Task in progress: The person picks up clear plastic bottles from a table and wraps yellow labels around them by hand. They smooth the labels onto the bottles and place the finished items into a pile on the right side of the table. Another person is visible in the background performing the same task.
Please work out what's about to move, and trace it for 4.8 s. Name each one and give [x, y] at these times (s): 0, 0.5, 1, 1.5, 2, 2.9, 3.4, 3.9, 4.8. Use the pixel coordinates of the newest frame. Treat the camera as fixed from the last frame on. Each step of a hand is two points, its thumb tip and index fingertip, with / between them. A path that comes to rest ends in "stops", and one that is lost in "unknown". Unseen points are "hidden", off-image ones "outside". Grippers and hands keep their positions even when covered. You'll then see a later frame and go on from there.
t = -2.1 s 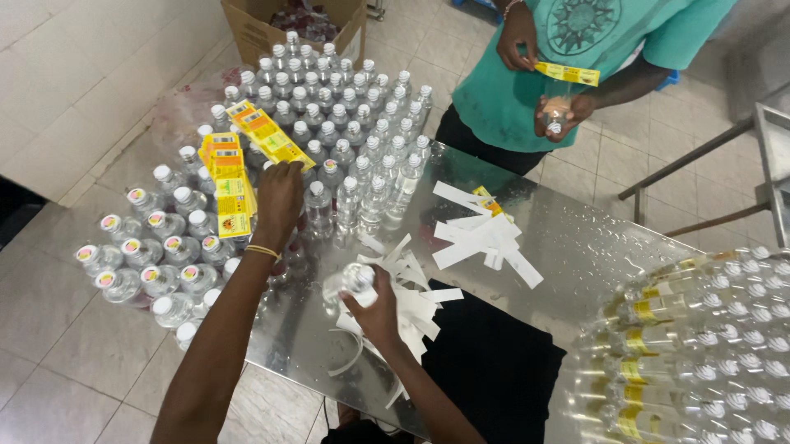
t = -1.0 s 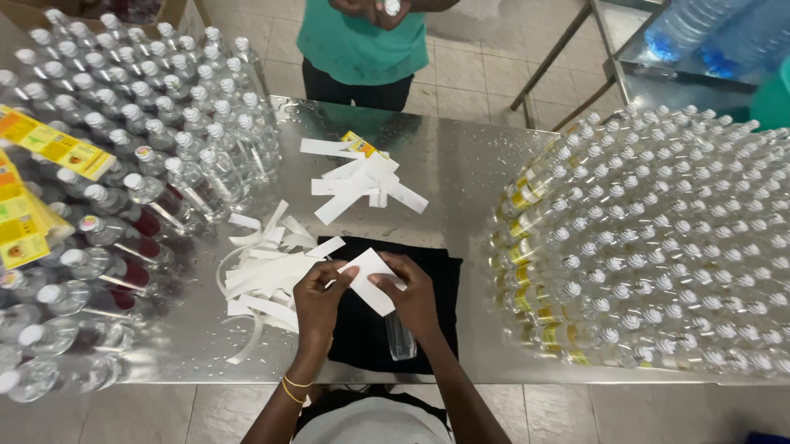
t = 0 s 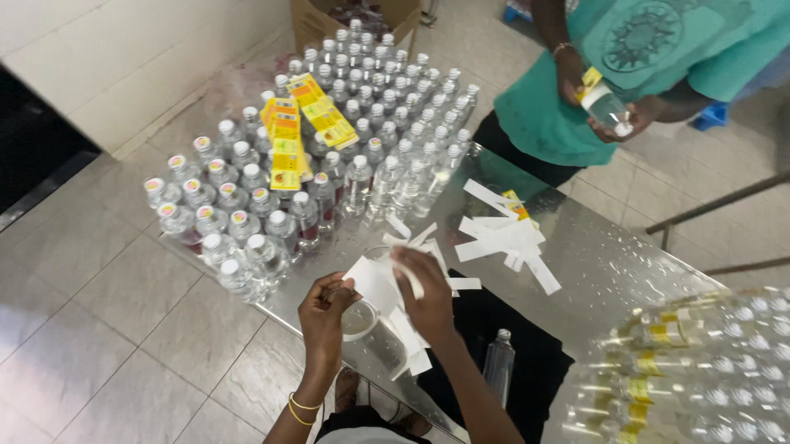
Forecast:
yellow bottle label: [373, 284] [489, 346] [488, 337] [519, 368] [509, 381] [559, 378] [568, 378] [536, 353] [488, 393]
long white backing strip: hidden hidden hidden hidden hidden [437, 313] [411, 289] [376, 291] [376, 291]
left hand: [351, 283]/[349, 276] [483, 339]/[483, 336] [471, 321]/[468, 317] [518, 355]/[518, 349] [515, 355]/[529, 357] [464, 322]/[445, 289] [420, 305]/[433, 290] [523, 385]/[509, 337] [472, 388]/[460, 386]
right hand: [395, 264]/[391, 247] [484, 352]/[486, 336] [524, 405]/[520, 410] [539, 371]/[531, 363] [521, 372]/[512, 361] [586, 393]/[576, 385] [620, 405]/[614, 397] [563, 380]/[535, 357] [518, 402]/[509, 404]

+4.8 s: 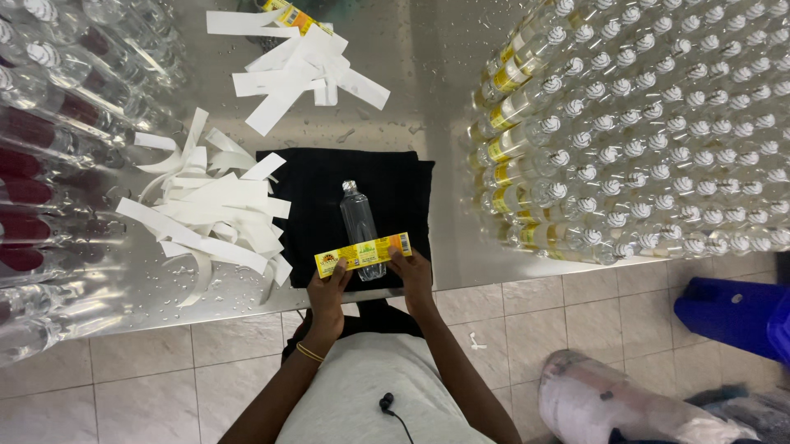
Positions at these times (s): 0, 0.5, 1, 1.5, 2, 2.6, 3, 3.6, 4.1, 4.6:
clear plastic bottle with white cap: [362, 231] [362, 231] [366, 230] [345, 250] [413, 255] [480, 269] [518, 227] hidden hidden hidden
yellow bottle label: [363, 254] [363, 258] [372, 250] [377, 262] [393, 265] [454, 268] [500, 229] hidden hidden hidden
clear plastic bottle with white cap: hidden hidden hidden hidden hidden hidden [119, 39] [119, 39] [138, 108] [368, 247]
yellow bottle label: hidden hidden hidden hidden hidden hidden outside outside outside [246, 189]
left hand: [345, 261]/[338, 262] [345, 263]/[338, 264] [362, 256]/[355, 259] [352, 241]/[341, 236] [414, 277]/[386, 210] [456, 289]/[460, 249] [242, 174]/[229, 143] outside outside [185, 191]/[183, 171]
right hand: [389, 246]/[388, 249] [387, 248]/[387, 250] [368, 257]/[392, 246] [370, 277]/[396, 245] [396, 265]/[426, 224] [480, 258]/[502, 248] [523, 212]/[558, 228] [137, 129]/[126, 72] [111, 115]/[126, 58] [336, 223]/[359, 201]

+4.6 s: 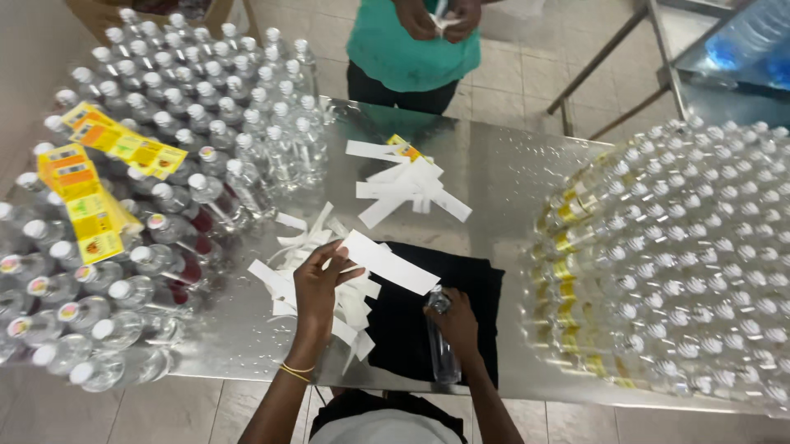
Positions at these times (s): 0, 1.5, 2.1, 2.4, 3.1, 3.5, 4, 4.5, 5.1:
yellow bottle label: [389, 263] [453, 339] [436, 324] [449, 328] [435, 308] [492, 321] [432, 320] [447, 356] [444, 360]
long white backing strip: hidden hidden hidden hidden [365, 291] [335, 280] stops
left hand: [340, 257]/[342, 243] [434, 320]/[434, 311] [431, 300]/[427, 282] [432, 320]/[443, 311] [348, 283]/[366, 280] [395, 304]/[377, 279] [415, 323]/[406, 316] [425, 359]/[415, 356] [423, 359]/[414, 360]
right hand: [421, 308]/[441, 292] [449, 319]/[446, 313] [464, 319]/[463, 305] [457, 318]/[453, 316] [485, 320]/[483, 318] [506, 323]/[500, 321] [462, 349]/[449, 348] [470, 355]/[469, 356] [470, 361]/[465, 365]

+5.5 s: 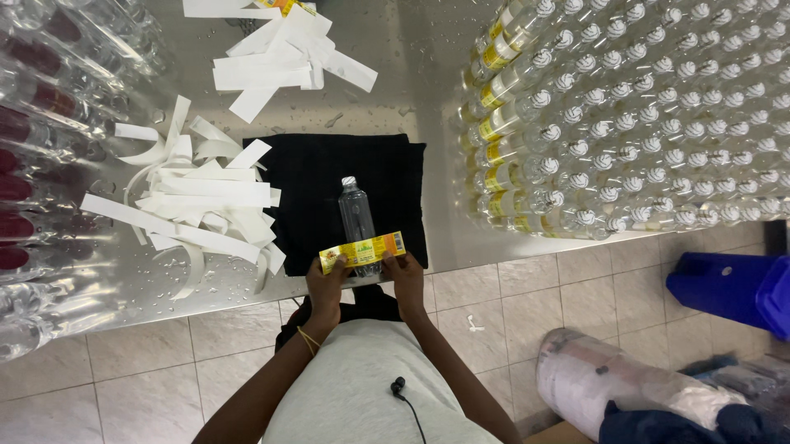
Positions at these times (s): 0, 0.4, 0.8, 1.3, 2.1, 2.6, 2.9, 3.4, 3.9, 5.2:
clear plastic bottle with white cap: [358, 227] [354, 234] [356, 231] [424, 242] [516, 240] [497, 216] hidden hidden hidden hidden
yellow bottle label: [362, 252] [374, 254] [377, 258] [400, 256] [487, 238] [480, 222] hidden hidden hidden hidden
clear plastic bottle with white cap: hidden hidden hidden hidden hidden [39, 40] [39, 40] [75, 125] [351, 235] [338, 243]
yellow bottle label: hidden hidden hidden hidden hidden outside outside outside [238, 205] [333, 214]
left hand: [344, 254]/[338, 256] [349, 230]/[337, 224] [370, 233]/[359, 222] [426, 262]/[389, 196] [411, 242]/[412, 203] outside outside outside [205, 188]/[202, 173] [290, 213]/[294, 208]
right hand: [382, 250]/[384, 254] [364, 276]/[392, 250] [363, 257]/[376, 224] [411, 248]/[449, 205] [511, 227]/[542, 242] [401, 215]/[439, 197] [100, 141]/[72, 83] [68, 132]/[81, 74] [334, 206]/[348, 192] [383, 216]/[374, 222]

